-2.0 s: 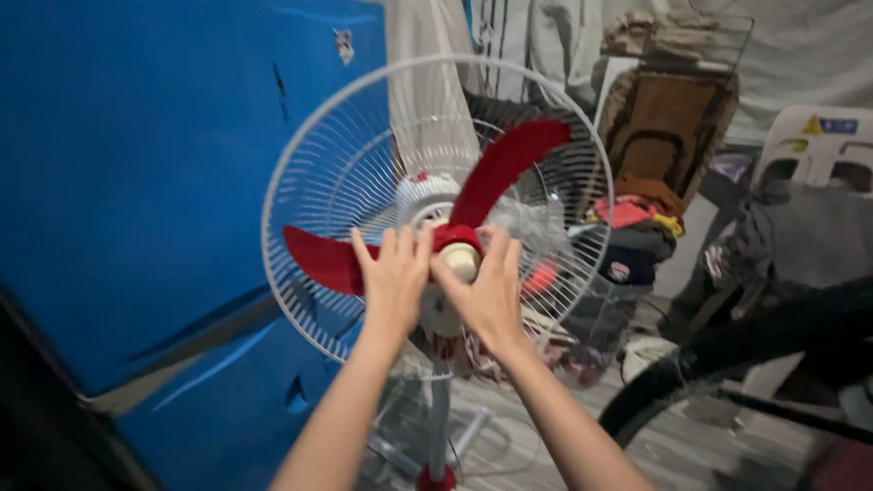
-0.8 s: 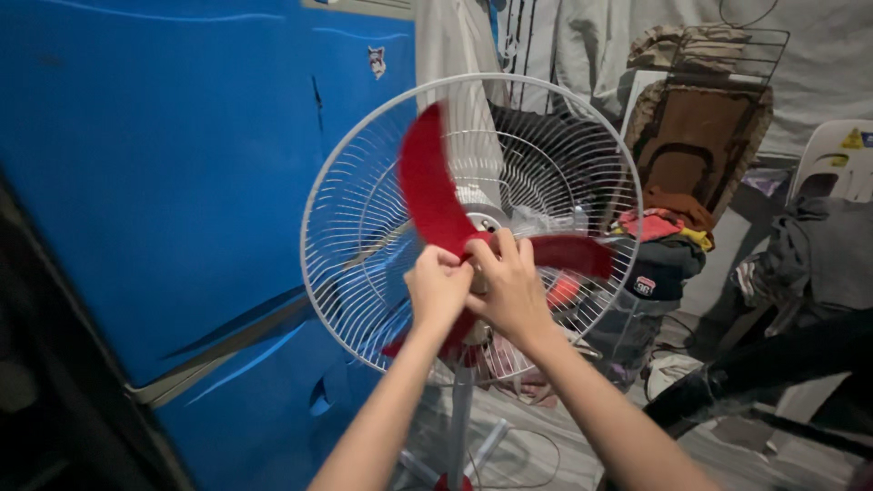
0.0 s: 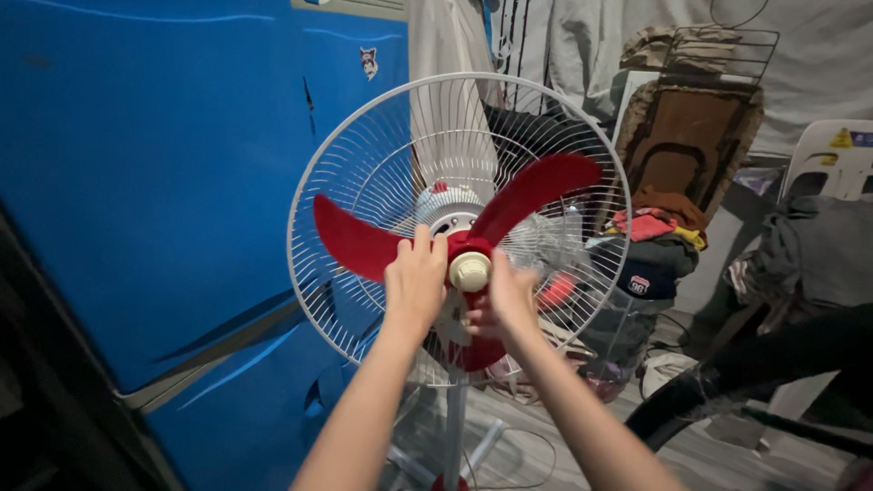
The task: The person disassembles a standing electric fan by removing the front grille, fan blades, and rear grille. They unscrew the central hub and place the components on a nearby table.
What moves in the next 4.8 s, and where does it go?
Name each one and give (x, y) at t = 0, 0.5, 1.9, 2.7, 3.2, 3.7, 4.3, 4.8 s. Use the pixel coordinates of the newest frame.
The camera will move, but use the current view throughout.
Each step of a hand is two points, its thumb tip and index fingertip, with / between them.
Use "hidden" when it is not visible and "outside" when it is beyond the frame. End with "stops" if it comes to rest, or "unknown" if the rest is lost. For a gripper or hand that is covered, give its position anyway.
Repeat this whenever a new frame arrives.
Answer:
cream blade cap: (469, 271) (476, 273) (698, 316) outside outside outside stops
left hand: (434, 275)/(439, 243) (445, 262)/(447, 244) (704, 327)/(689, 292) outside outside outside outside outside
right hand: (489, 255)/(488, 271) (460, 282)/(487, 254) (748, 308)/(697, 304) outside outside outside outside outside

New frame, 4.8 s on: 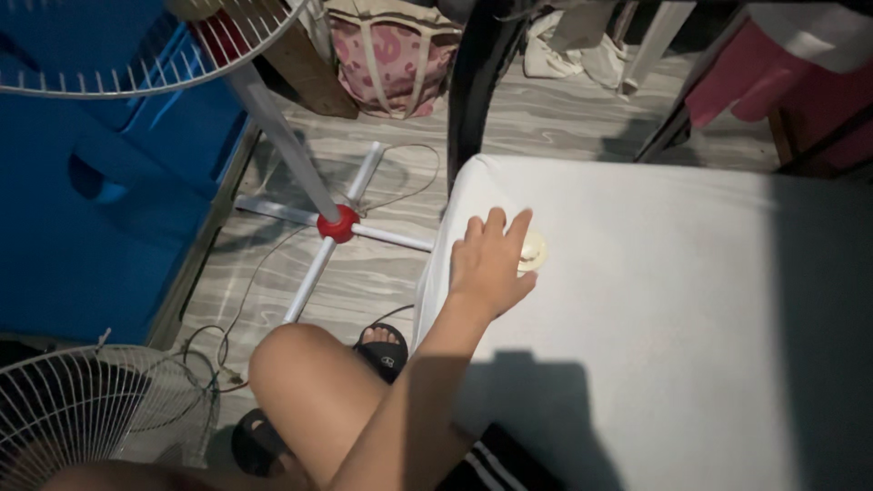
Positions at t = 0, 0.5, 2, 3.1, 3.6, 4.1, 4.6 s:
left hand: (530, 280)/(527, 211) (507, 274)/(483, 168) outside outside outside outside unknown
right hand: (775, 297)/(826, 260) (551, 303)/(557, 228) outside outside outside outside outside

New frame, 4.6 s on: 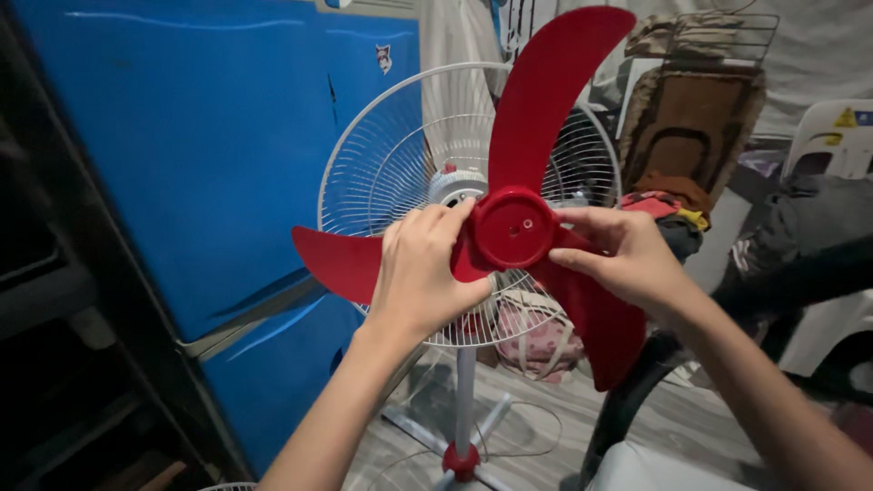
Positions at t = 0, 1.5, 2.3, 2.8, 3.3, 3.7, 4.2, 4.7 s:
red three-blade fan propeller: (514, 228) (503, 257) (543, 355) (548, 321) (643, 370) (853, 395) outside outside
left hand: (486, 281)/(467, 201) (486, 351)/(429, 253) (501, 418)/(512, 387) (507, 385)/(465, 334) (548, 337)/(556, 329) (704, 331)/(709, 324) (819, 432)/(838, 441) outside
right hand: (557, 256)/(544, 215) (531, 288)/(523, 242) (541, 390)/(542, 372) (578, 311)/(578, 304) (677, 352)/(661, 350) outside/(861, 388) outside outside

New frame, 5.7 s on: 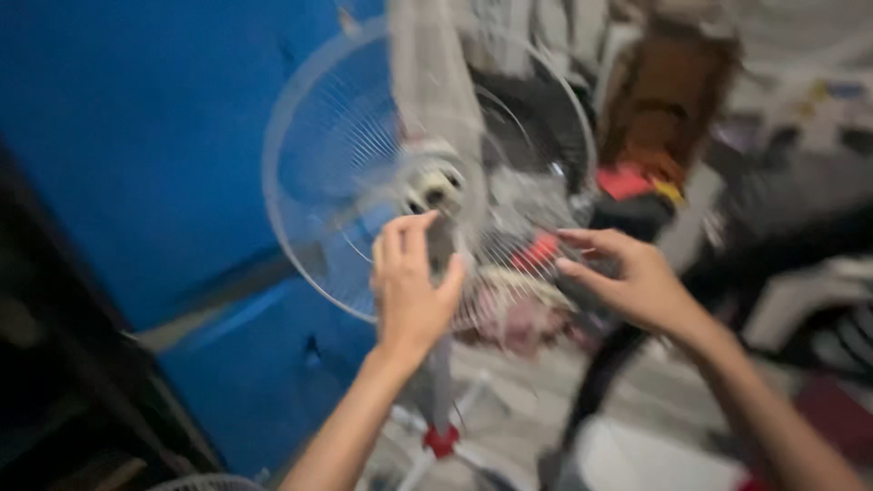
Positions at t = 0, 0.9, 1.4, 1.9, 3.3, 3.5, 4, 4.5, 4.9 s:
left hand: (457, 259)/(431, 211) (417, 218)/(408, 176) (412, 217)/(410, 178) (403, 207)/(412, 182) (412, 208)/(418, 191) (418, 212)/(420, 196) (415, 210)/(418, 193) (401, 211)/(400, 192) (402, 216)/(403, 200)
right hand: (559, 268)/(558, 232) (430, 211)/(418, 189) (435, 218)/(427, 170) (430, 213)/(429, 174) (438, 211)/(439, 203) (443, 212)/(444, 205) (536, 190)/(536, 188) (473, 303)/(486, 286) (410, 210)/(433, 171)

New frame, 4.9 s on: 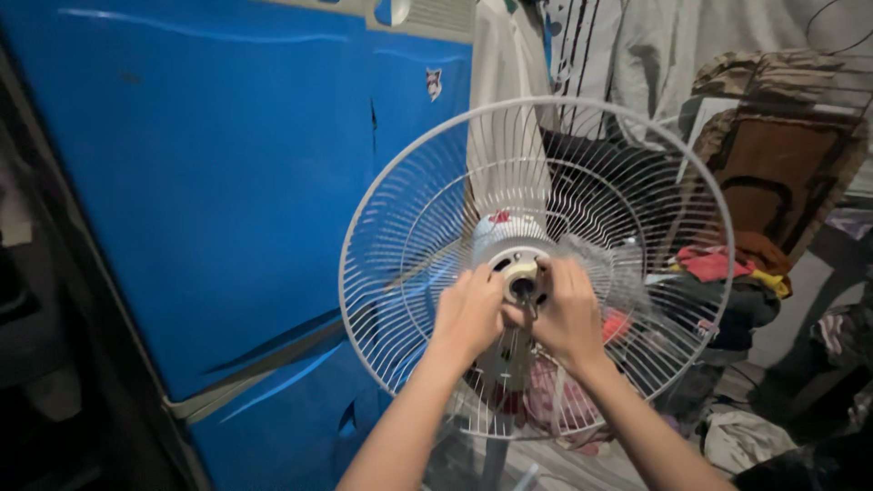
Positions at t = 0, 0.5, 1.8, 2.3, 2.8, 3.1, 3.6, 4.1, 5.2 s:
left hand: (493, 309)/(496, 289) (506, 300)/(513, 274) (506, 297)/(506, 280) (506, 333)/(494, 289) (501, 311)/(515, 269) (523, 350)/(525, 320) (511, 325)/(495, 272) (510, 324)/(512, 280) (502, 320)/(514, 263)
right hand: (507, 305)/(541, 263) (517, 299)/(528, 268) (527, 299)/(534, 267) (513, 294)/(497, 281) (537, 305)/(532, 261) (543, 274)/(521, 239) (513, 313)/(507, 275) (526, 309)/(509, 261) (516, 323)/(542, 274)

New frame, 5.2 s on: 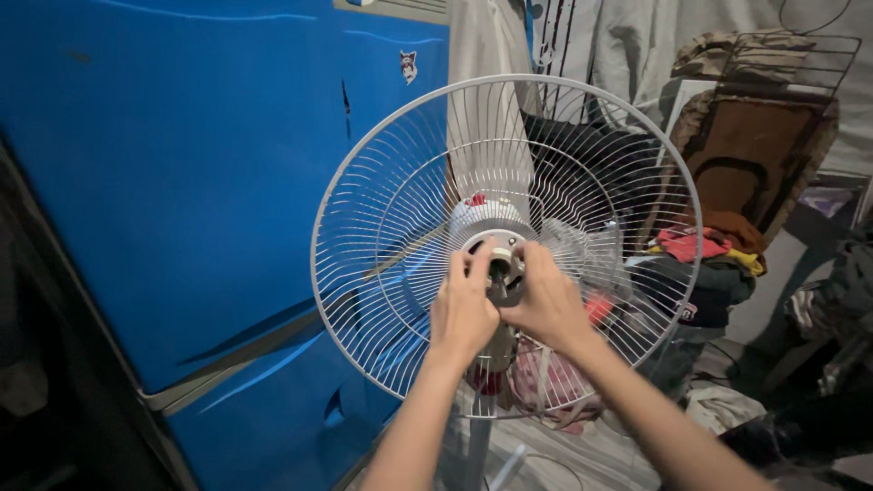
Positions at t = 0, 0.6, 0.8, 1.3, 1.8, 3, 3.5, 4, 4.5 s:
cream plastic ring nut: (498, 265) (496, 265) (502, 266) (500, 269) (498, 264) (529, 318) outside outside outside
left hand: (479, 298)/(490, 241) (467, 304)/(474, 248) (476, 300)/(483, 259) (494, 297)/(514, 243) (460, 295)/(463, 282) (500, 318)/(497, 279) (706, 432)/(703, 380) outside (696, 367)/(692, 330)
right hand: (493, 301)/(518, 251) (493, 316)/(522, 238) (487, 298)/(528, 243) (491, 285)/(526, 255) (483, 293)/(526, 261) (541, 323)/(537, 296) (804, 482)/(768, 433) outside (769, 459)/(774, 426)

